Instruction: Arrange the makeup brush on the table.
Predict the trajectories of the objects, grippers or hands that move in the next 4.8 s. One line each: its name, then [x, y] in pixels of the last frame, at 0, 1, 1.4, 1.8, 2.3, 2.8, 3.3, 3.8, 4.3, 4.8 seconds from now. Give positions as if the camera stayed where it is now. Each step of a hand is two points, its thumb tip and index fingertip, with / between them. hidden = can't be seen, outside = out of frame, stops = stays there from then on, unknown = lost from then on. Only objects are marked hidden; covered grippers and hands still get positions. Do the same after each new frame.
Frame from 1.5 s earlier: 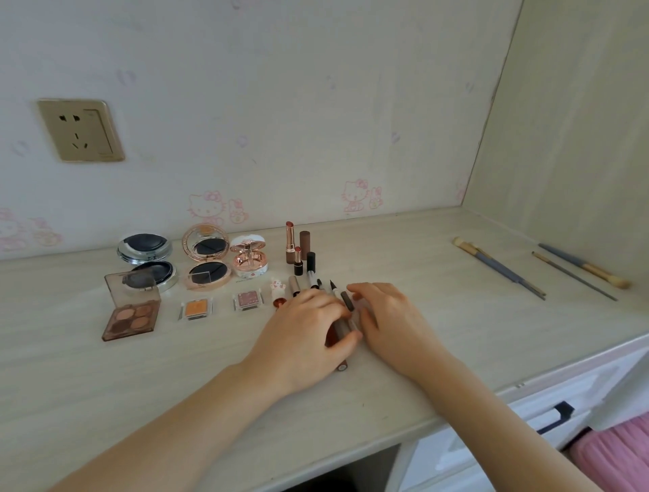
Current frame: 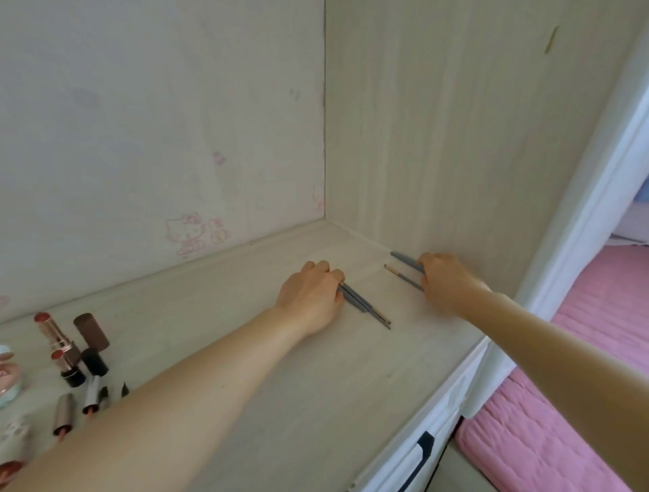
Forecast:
large gray and gold round makeup brush: [414, 264] [408, 274] [406, 285] [394, 297] [384, 296] [382, 295] [377, 298] [377, 283] [431, 303] [404, 306]
thick gray and gold makeup brush: [349, 298] [318, 314] [330, 318] [339, 310] [311, 314] [295, 286] [293, 278] [305, 279] [348, 285] [310, 282]
thin gray fine-tipped makeup brush: [410, 281] [410, 281] [410, 281] [410, 281] [410, 281] [390, 305] [393, 305] [416, 318] [441, 333] [416, 342]
slim gray pale-bristled makeup brush: [362, 304] [362, 304] [362, 304] [362, 304] [319, 319] [301, 280] [297, 272] [307, 272] [353, 280] hidden
thin gray and gold detail makeup brush: [362, 300] [362, 300] [362, 300] [362, 300] [362, 300] [365, 291] [377, 302] [363, 303] [367, 302] [321, 290]
left hand: [339, 286]/[342, 279] [320, 300]/[316, 296] [337, 293]/[334, 296] [354, 284]/[333, 287] [313, 296]/[297, 270] [289, 295]/[286, 292] [289, 287]/[283, 284] [317, 279]/[306, 287] [351, 296]/[345, 298] [305, 297]/[302, 298]
right hand: [430, 277]/[425, 271] [408, 278]/[402, 278] [410, 282]/[390, 287] [380, 298]/[388, 288] [374, 295]/[387, 290] [376, 294]/[390, 298] [387, 308]/[383, 301] [388, 285]/[378, 286] [428, 314]/[426, 323] [392, 306]/[391, 315]

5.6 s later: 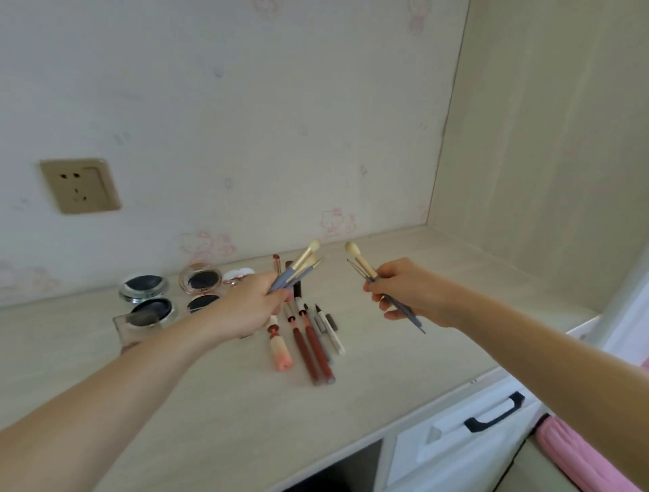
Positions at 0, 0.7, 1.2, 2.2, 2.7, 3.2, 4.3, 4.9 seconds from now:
large gray and gold round makeup brush: [381, 285] [258, 350] [268, 349] [220, 374] [217, 380] [204, 415] [184, 409] [186, 403]
thick gray and gold makeup brush: [283, 277] [181, 387] [184, 395] [167, 402] [175, 403] [183, 399] [180, 399] [180, 394]
thin gray fine-tipped makeup brush: [385, 295] [274, 370] [282, 372] [228, 403] [171, 391] [172, 391] [183, 387] [182, 383]
thin gray and gold detail makeup brush: [295, 279] [186, 377] [191, 382] hidden hidden hidden [178, 428] [179, 416]
left hand: [288, 286]/[285, 298] [177, 388]/[167, 390] [176, 397]/[194, 370] [188, 393]/[195, 382] [156, 410]/[184, 409] [165, 407]/[189, 392] [165, 431]/[173, 391] [155, 414]/[171, 379]
right hand: [367, 285]/[365, 291] [243, 356]/[243, 362] [253, 353]/[253, 358] [201, 378]/[209, 386] [198, 372]/[201, 390] [201, 406]/[206, 424] [216, 385]/[217, 367] [204, 402]/[210, 355]

